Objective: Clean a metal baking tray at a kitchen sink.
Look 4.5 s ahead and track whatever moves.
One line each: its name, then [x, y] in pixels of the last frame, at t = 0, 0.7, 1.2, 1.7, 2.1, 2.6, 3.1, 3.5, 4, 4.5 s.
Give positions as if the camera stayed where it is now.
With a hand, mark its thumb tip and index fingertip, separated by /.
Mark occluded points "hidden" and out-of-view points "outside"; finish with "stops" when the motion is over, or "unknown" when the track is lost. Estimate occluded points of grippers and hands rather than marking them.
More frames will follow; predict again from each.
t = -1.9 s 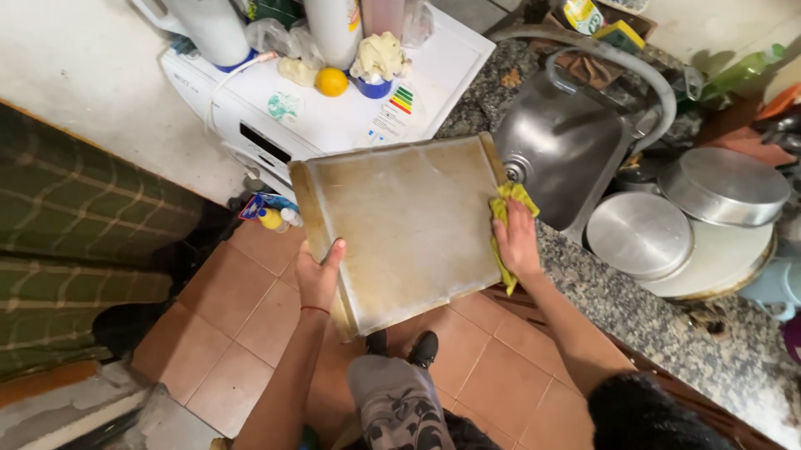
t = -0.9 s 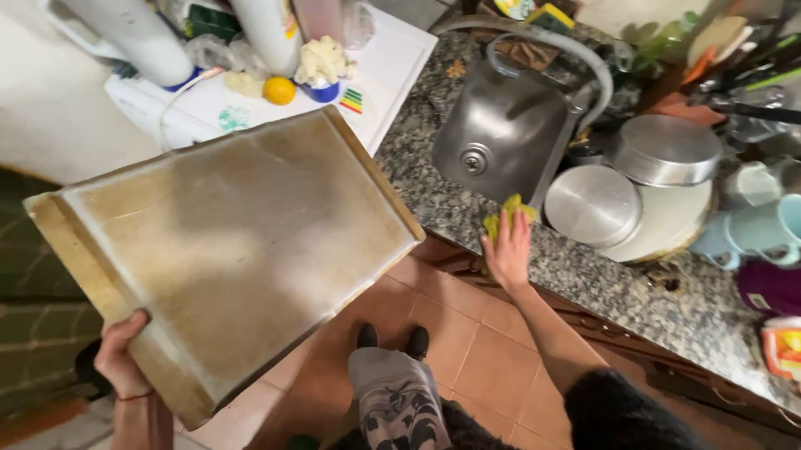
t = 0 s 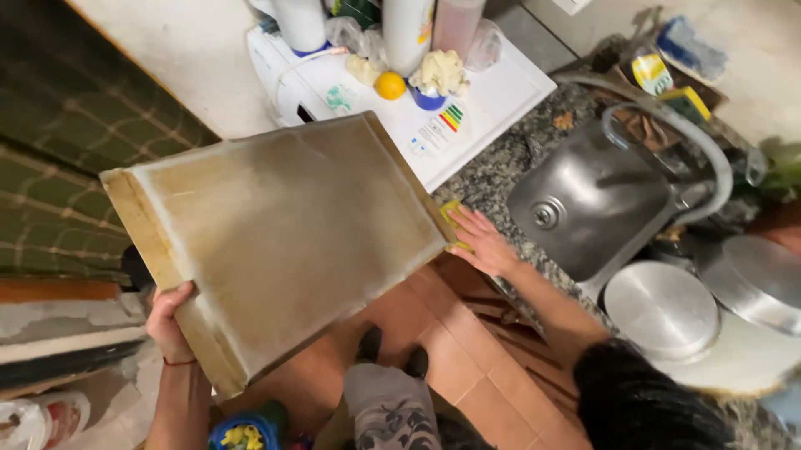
clean metal baking tray with browned underside: [285, 244] [225, 255] [33, 311] outside outside outside outside outside outside outside
yellow cleaning cloth: [453, 219] [475, 183] [422, 227] hidden hidden hidden hidden hidden hidden hidden
left hand: [188, 284]/[196, 256] [117, 318]/[131, 299] outside outside outside outside outside outside outside outside
right hand: [453, 249]/[451, 226] [475, 205]/[490, 178] [137, 146]/[152, 152] outside outside outside outside outside outside outside

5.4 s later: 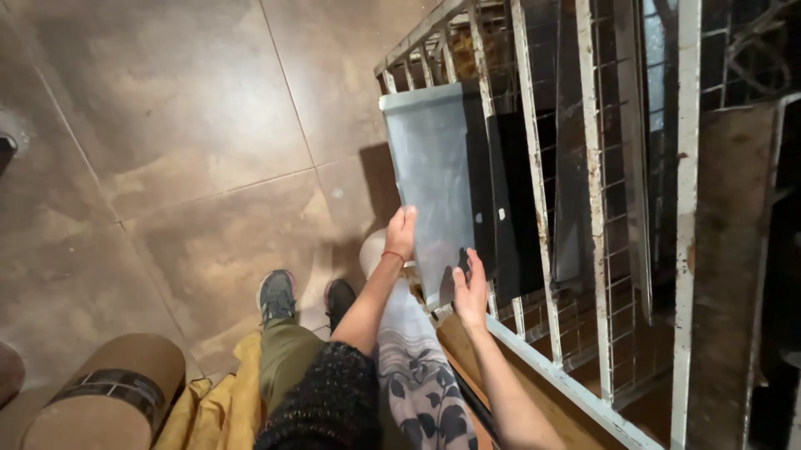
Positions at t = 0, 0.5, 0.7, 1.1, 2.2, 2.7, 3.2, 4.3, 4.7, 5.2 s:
clean metal baking tray with browned underside: [441, 188] [410, 189] [350, 157] outside hidden hidden hidden hidden hidden hidden
left hand: [410, 209]/[412, 212] [376, 232]/[376, 221] [312, 218]/[311, 203] [102, 137]/[93, 101] unknown
right hand: [456, 270]/[471, 249] [456, 271]/[465, 252] [444, 263]/[453, 233] [380, 354]/[409, 196] unknown

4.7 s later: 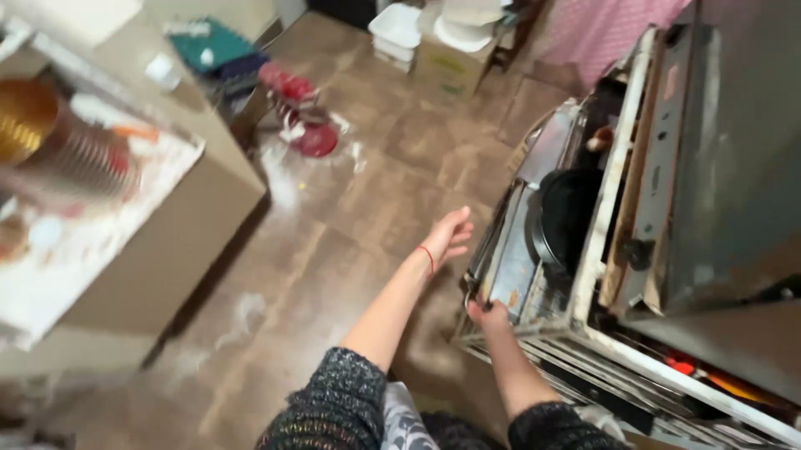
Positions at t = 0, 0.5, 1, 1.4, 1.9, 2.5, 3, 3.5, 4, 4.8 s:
metal baking tray with food stains: [513, 256] [527, 261] [502, 231] [482, 219] [432, 207] [407, 345] outside outside outside hidden
left hand: [466, 210]/[467, 213] [485, 176]/[484, 190] [494, 176]/[495, 175] [482, 166]/[481, 167] [421, 148]/[417, 150] [433, 264]/[431, 267] [573, 400]/[567, 400] outside outside outside
right hand: [495, 298]/[486, 291] [503, 306]/[502, 302] [455, 292]/[471, 301] [402, 265]/[420, 272] [313, 235]/[338, 244] [259, 344]/[280, 365] outside outside outside outside

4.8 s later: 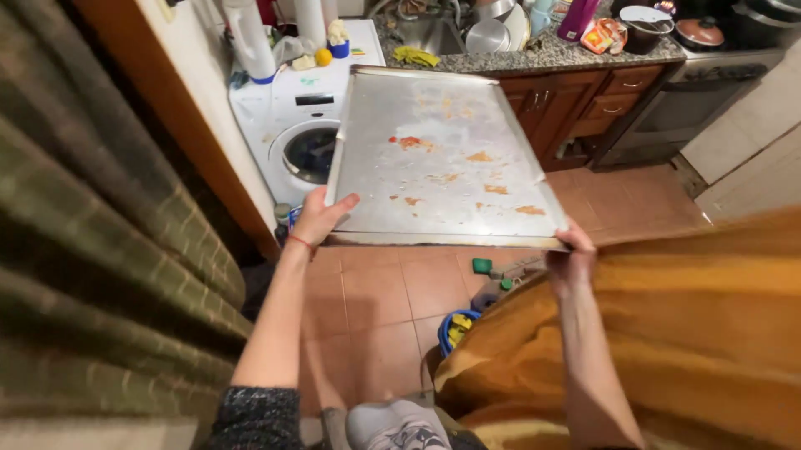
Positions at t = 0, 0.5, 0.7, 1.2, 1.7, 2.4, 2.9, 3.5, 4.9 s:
metal baking tray with food stains: [441, 156] [438, 52] [428, 23] outside outside outside outside outside [449, 20]
steel wool scourer: hidden hidden hidden hidden hidden hidden hidden [505, 6] outside
left hand: [355, 198]/[353, 193] [381, 59]/[382, 65] [376, 19]/[380, 24] outside outside outside outside outside outside/[415, 3]
right hand: [563, 232]/[551, 211] [529, 108]/[522, 100] [507, 80]/[500, 75] [494, 47]/[488, 48] [506, 23]/[498, 39] [412, 21]/[415, 1] [424, 35]/[422, 32] [510, 13]/[506, 10] outside

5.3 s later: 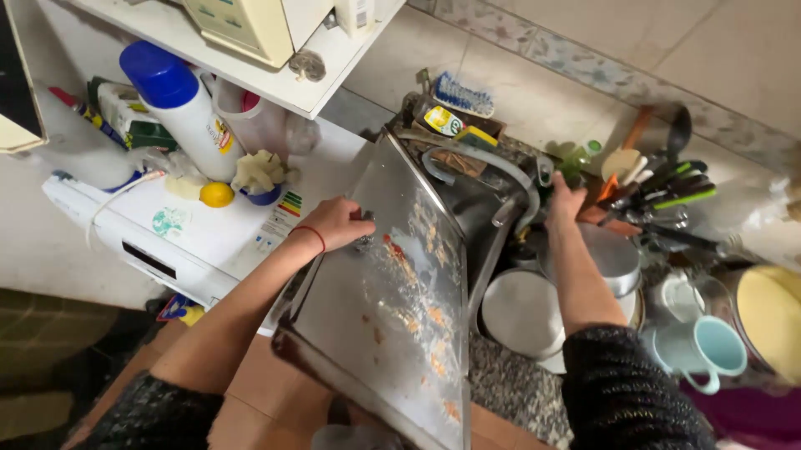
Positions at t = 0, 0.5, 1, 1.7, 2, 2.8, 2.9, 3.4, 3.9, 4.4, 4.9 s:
steel wool scourer: [364, 225] [349, 230] [355, 231] [356, 234] [357, 237] [353, 238] [354, 238] [351, 239] [355, 240] [356, 231] [358, 227]
green dish soap bottle: [576, 162] [578, 152] [428, 209] [443, 218] [477, 188] [460, 200] [483, 196] [512, 181] [579, 347] [588, 400] [582, 399]
left hand: [370, 225]/[353, 226] [352, 225]/[337, 219] [358, 233]/[353, 221] [357, 247]/[347, 221] [355, 250]/[349, 224] [354, 253]/[348, 231] [353, 251]/[348, 232] [353, 252]/[348, 231] [356, 250]/[350, 226] [360, 242]/[347, 217] [365, 238]/[352, 224]
right hand: [556, 172]/[571, 174] [561, 149]/[597, 141] [444, 186]/[405, 203] [452, 204]/[441, 200] [480, 186]/[472, 175] [469, 194]/[452, 179] [484, 188]/[476, 177] [539, 198]/[538, 173] [547, 359]/[558, 338] [556, 397]/[572, 387] [518, 299]/[524, 290]

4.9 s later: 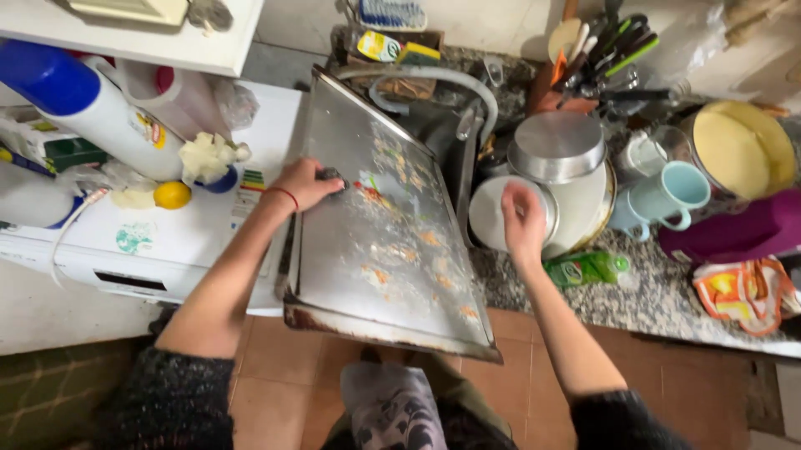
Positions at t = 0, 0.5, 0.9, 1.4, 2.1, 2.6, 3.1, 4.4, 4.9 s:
steel wool scourer: [330, 177] [328, 187] [335, 191] [346, 165] [434, 174] [432, 183] [392, 188] [382, 176] [378, 162]
left hand: [341, 185]/[324, 176] [338, 189]/[319, 185] [343, 193]/[326, 190] [354, 166]/[340, 155] [333, 145]/[304, 117] [329, 147]/[310, 122] [328, 146]/[312, 123] [322, 144]/[307, 123] [321, 144]/[304, 119]
right hand: [505, 197]/[509, 187] [502, 81]/[501, 91] [507, 71]/[504, 75] [338, 181]/[335, 128] [427, 172]/[431, 170] [429, 181]/[427, 181] [394, 182]/[393, 181] [383, 170]/[383, 171] [377, 153]/[375, 153]

